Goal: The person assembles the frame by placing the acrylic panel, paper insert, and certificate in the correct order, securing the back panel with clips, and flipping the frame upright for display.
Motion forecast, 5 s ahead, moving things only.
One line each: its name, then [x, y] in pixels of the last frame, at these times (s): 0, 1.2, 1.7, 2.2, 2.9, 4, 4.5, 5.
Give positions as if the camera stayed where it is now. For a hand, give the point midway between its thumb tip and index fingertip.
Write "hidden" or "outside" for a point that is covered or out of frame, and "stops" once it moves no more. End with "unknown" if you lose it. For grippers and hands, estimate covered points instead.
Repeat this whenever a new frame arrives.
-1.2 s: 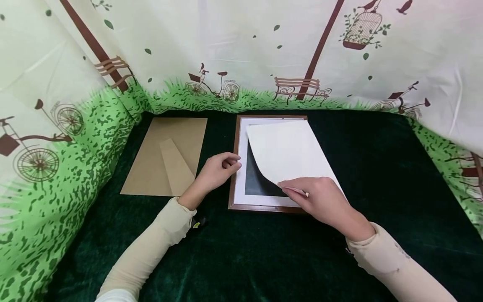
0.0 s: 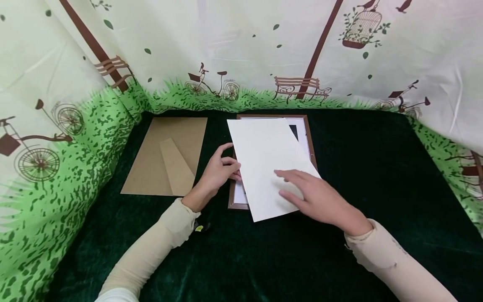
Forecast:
certificate with pink border and white back: [272, 165] [263, 161] [263, 164] [264, 163] [271, 167] [282, 162] [277, 160] [275, 159]
left hand: [239, 153] [230, 144] [232, 152] [234, 152] [237, 154] [243, 160] stops
right hand: [281, 184] [306, 162] [301, 170] [294, 187] [310, 158] [322, 151] [314, 152] [312, 155]

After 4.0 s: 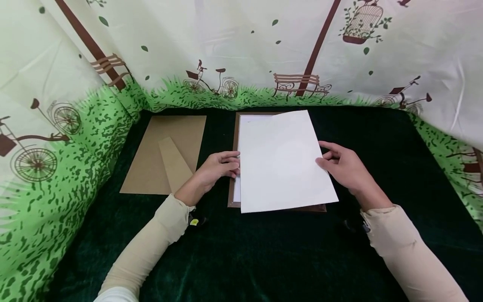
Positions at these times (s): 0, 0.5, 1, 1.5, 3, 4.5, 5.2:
left hand: [243, 159] [241, 160] [242, 159] [241, 158] [253, 184] [162, 136] [143, 142]
right hand: [322, 149] [314, 150] [312, 153] [316, 154] [300, 183] stops

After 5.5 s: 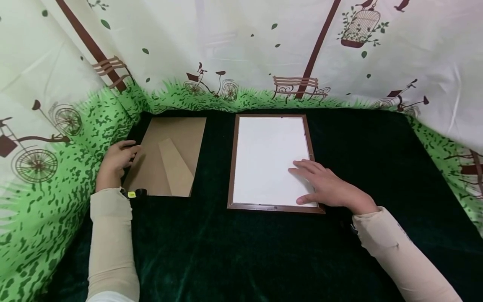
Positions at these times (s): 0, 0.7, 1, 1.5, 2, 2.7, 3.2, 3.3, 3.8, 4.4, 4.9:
brown back panel with stand: [168, 155] [171, 154] [172, 154] [171, 154] [172, 154] [171, 154] [171, 151] [171, 151] [171, 150] [173, 148] [172, 146]

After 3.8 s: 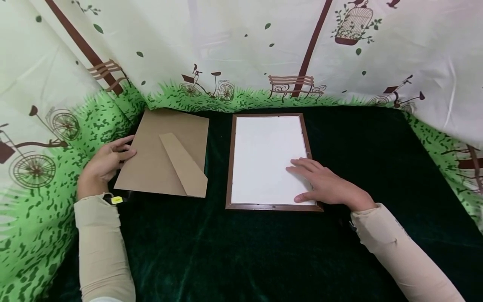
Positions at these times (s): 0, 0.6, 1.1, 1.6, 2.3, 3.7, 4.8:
brown back panel with stand: [168, 152] [169, 150] [168, 147] [172, 145] [198, 143] [259, 156] [272, 157]
left hand: [134, 142] [135, 138] [130, 135] [132, 130] [160, 127] [225, 147] [237, 161]

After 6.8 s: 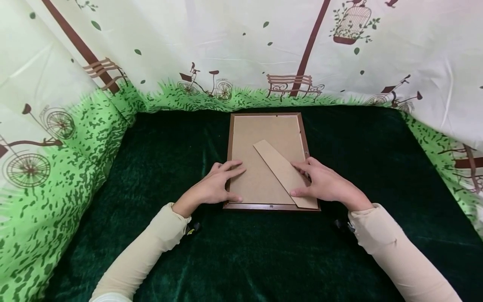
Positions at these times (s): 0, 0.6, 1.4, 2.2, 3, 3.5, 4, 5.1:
right hand: [295, 178] [283, 190] [294, 174] [314, 185] stops

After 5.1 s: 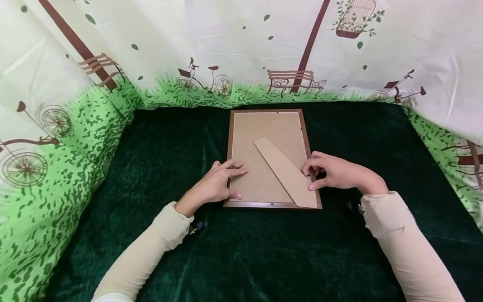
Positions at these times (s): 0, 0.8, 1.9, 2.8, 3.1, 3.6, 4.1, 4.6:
right hand: [312, 184] [310, 184] [306, 136] [304, 136] [304, 137] [304, 137] [304, 134] [295, 126]

